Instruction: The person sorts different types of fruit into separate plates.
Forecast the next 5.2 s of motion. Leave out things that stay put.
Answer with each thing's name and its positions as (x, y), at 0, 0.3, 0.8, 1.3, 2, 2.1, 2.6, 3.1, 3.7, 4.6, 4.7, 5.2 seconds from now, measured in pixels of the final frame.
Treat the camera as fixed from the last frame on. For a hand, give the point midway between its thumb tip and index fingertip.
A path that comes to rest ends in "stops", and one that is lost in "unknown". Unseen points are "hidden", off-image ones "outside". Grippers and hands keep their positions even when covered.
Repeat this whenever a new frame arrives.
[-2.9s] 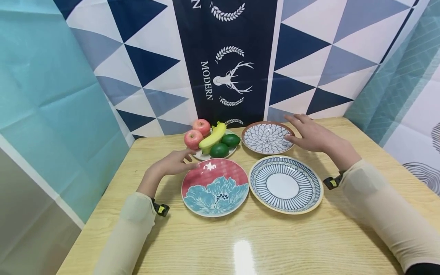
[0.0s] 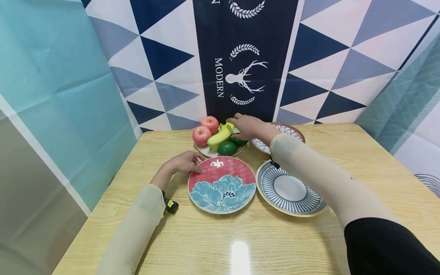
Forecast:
dark green lime: (239, 141) (239, 141) (239, 141) (236, 138) (237, 138) (237, 138) (237, 134) (235, 132) (229, 135) (217, 158) (217, 159) (216, 165)
right hand: (237, 130) (234, 131) (236, 133) (239, 135) (240, 136) (240, 135) (241, 133) (240, 133) (232, 135) (221, 160) (221, 162) (219, 166)

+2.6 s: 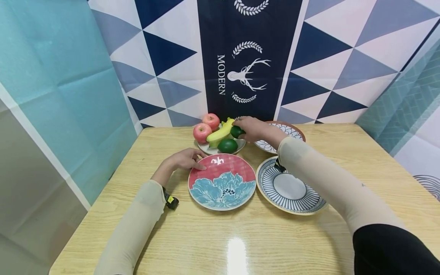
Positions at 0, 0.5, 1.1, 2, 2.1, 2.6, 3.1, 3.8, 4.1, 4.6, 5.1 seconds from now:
dark green lime: (238, 132) (236, 130) (230, 133) (218, 156) (218, 157) (217, 162) stops
right hand: (243, 132) (242, 131) (233, 133) (222, 158) (222, 159) (220, 164) (221, 164) (221, 159) (225, 150) (229, 144) (231, 148)

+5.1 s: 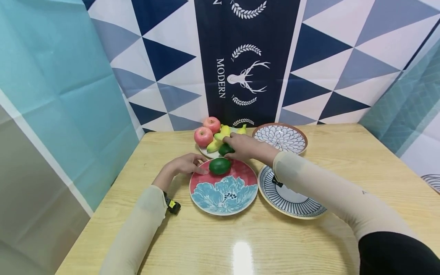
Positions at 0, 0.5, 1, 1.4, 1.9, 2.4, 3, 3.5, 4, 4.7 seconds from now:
dark green lime: (226, 150) (226, 150) (226, 150) (227, 150) (230, 148) (232, 147) (232, 145) (229, 148) (225, 157) (222, 173)
right hand: (232, 151) (231, 151) (231, 151) (232, 151) (235, 150) (237, 147) (236, 145) (233, 148) (229, 159) (225, 176)

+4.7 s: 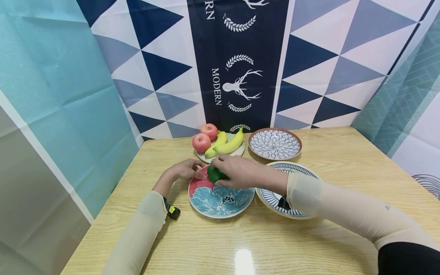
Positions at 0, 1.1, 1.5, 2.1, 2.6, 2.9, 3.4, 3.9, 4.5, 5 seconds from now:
dark green lime: (219, 176) (220, 188) (222, 191) (223, 196) stops
right hand: (222, 178) (222, 190) (222, 188) (224, 181) (230, 171) (236, 164) (249, 156) (258, 149) (265, 144) (275, 143)

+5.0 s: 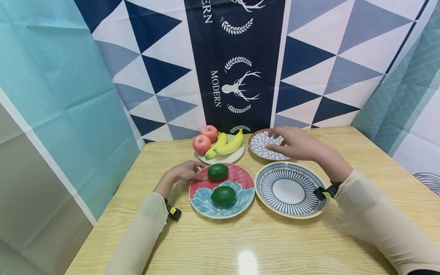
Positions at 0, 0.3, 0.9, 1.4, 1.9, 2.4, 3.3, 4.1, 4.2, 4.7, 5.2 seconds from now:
right hand: (274, 143) (281, 144) (294, 149) (300, 153) (301, 163) (301, 167) stops

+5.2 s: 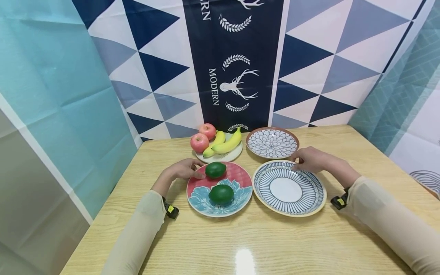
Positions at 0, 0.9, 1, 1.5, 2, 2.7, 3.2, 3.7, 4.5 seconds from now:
left hand: (212, 173) (204, 156) (206, 156) (214, 156) (221, 148) (237, 138) (244, 135) (247, 134) (246, 140)

